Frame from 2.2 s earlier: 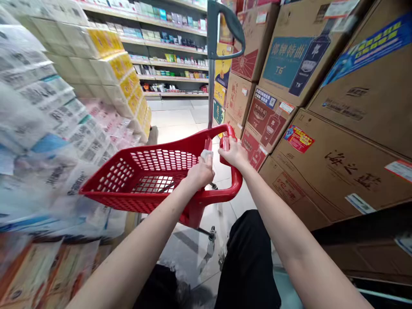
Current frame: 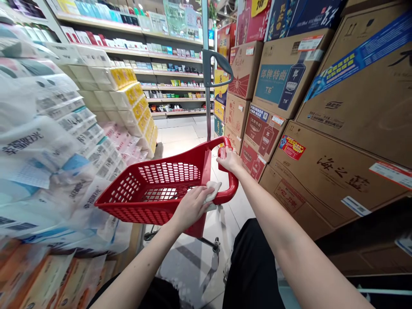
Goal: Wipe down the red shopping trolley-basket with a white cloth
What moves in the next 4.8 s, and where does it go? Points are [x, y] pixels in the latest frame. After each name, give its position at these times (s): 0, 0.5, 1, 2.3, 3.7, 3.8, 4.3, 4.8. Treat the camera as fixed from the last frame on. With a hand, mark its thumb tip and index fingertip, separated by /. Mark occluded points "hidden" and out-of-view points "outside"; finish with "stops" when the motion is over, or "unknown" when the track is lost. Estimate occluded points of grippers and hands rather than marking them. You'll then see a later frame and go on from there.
red shopping trolley-basket: [169, 187] [169, 188] [170, 188] [178, 187] stops
white cloth: [212, 191] [189, 195] [202, 194] [203, 195] [186, 201] [185, 201] [194, 196] [190, 193]
left hand: [211, 202]/[214, 191] [189, 201]/[192, 194] [199, 207]/[203, 192] [203, 201]/[206, 190] [187, 198]/[188, 194] [183, 200]/[184, 194] [194, 197]/[197, 192] [188, 201]/[192, 197]
right hand: [218, 158]/[227, 147] [218, 157]/[227, 146] [219, 158]/[228, 146] [231, 167]/[233, 150] stops

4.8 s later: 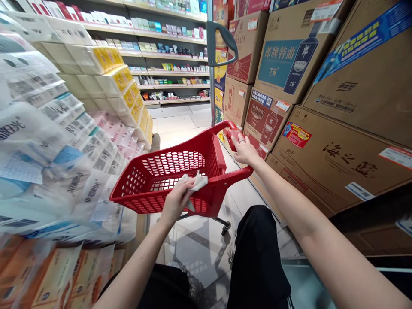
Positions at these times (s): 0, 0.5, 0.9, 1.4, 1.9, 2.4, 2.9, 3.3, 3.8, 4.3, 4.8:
white cloth: [195, 184] [198, 187] [190, 189] [187, 188] [196, 187] [199, 184] [183, 188] [203, 182] [183, 187] [185, 185] [194, 188]
left hand: [194, 192]/[197, 188] [191, 196]/[198, 189] [188, 193]/[193, 189] [185, 189]/[187, 183] [195, 189]/[194, 185] [198, 186]/[197, 186] [184, 190]/[183, 187] [206, 183]/[204, 179] [185, 189]/[182, 186] [186, 186]/[185, 185] [193, 190]/[192, 190]
right hand: [236, 155]/[232, 136] [235, 155]/[232, 136] [235, 154]/[232, 137] [235, 151]/[232, 136] [235, 152]/[232, 136] [220, 162]/[220, 156] [216, 169]/[225, 171] [216, 168]/[224, 169] [216, 168]/[223, 168] [219, 165]/[223, 163] [230, 162]/[228, 156]

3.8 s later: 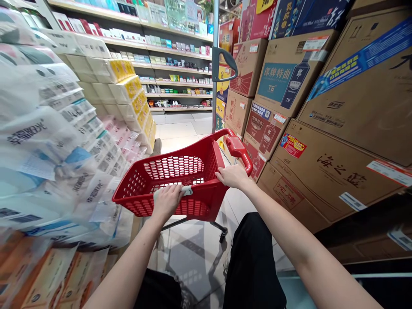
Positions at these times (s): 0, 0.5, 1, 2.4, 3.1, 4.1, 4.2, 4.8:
white cloth: [184, 191] [186, 188] [195, 192] [186, 195] [210, 188] [191, 190] [193, 189] [196, 192]
left hand: [185, 192]/[183, 189] [187, 190]/[185, 188] [193, 194]/[192, 193] [186, 197]/[186, 196] [210, 194]/[213, 194] [190, 195]/[191, 195] [196, 195]/[197, 194] [193, 191]/[195, 189]
right hand: [216, 173]/[223, 173] [219, 170]/[223, 169] [230, 168]/[227, 162] [228, 169]/[231, 169] [227, 169]/[230, 168] [219, 170]/[225, 172] stops

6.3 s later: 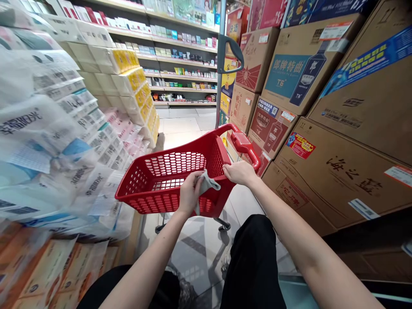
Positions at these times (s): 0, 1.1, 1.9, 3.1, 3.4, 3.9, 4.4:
red shopping trolley-basket: [186, 176] [189, 177] [194, 177] [197, 178] [196, 180] [193, 186] [183, 190]
white cloth: [205, 184] [176, 194] [186, 193] [176, 202] [156, 213] [167, 218] [141, 236]
left hand: [204, 179]/[206, 175] [172, 197]/[173, 193] [179, 197]/[181, 196] [164, 208]/[167, 204] [145, 220]/[150, 214] [158, 226]/[161, 219] [132, 238]/[135, 241]
right hand: [224, 168]/[229, 171] [230, 168]/[232, 167] [214, 179]/[220, 175] [206, 184]/[214, 186] [205, 187]/[212, 189] [205, 188]/[213, 190] [196, 194]/[204, 196]

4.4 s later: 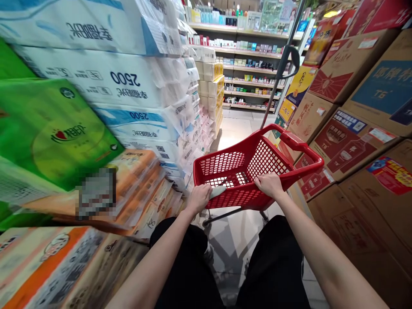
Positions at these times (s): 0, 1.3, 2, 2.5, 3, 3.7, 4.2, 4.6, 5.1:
red shopping trolley-basket: [247, 173] [249, 169] [244, 171] [241, 170] [239, 169] stops
white cloth: [216, 191] [243, 178] [293, 163] [258, 172] [274, 164] [274, 175] [279, 171] [253, 190] [264, 167]
left hand: [213, 189]/[211, 194] [239, 166]/[245, 169] [231, 181]/[230, 184] [231, 188]/[227, 194] [233, 194]/[230, 197] [235, 193]/[233, 195] [237, 193]/[235, 196] [239, 191]/[235, 194] [238, 187]/[237, 193]
right hand: [257, 178]/[262, 183] [263, 173]/[260, 175] [293, 167]/[291, 160] [264, 178]/[261, 174] [279, 170]/[275, 162] [276, 175]/[272, 172] [280, 171]/[278, 167] [256, 189]/[253, 188] [268, 174]/[265, 165]

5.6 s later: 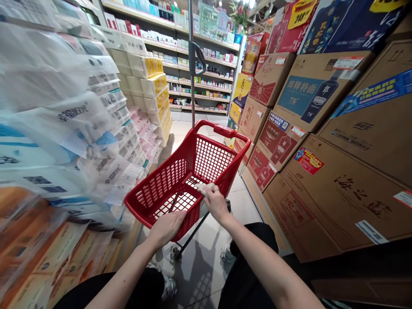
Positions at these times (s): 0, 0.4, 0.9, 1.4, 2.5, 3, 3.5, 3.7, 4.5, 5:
white cloth: [203, 191] [222, 175] [210, 195] [197, 211] [210, 206] [210, 207] [207, 214] [204, 219] [204, 216] [203, 216]
left hand: [185, 212]/[186, 219] [185, 212]/[186, 221] [185, 209]/[184, 222] [187, 210]/[188, 218] [190, 218]/[196, 207] [188, 220]/[195, 209] stops
right hand: [207, 197]/[203, 187] [222, 180]/[223, 170] [213, 193]/[212, 185] [197, 214]/[199, 201] [213, 203]/[212, 193] [214, 199]/[211, 198] [210, 205]/[206, 203] [209, 206]/[204, 205] [205, 208]/[201, 208] [205, 209]/[202, 204]

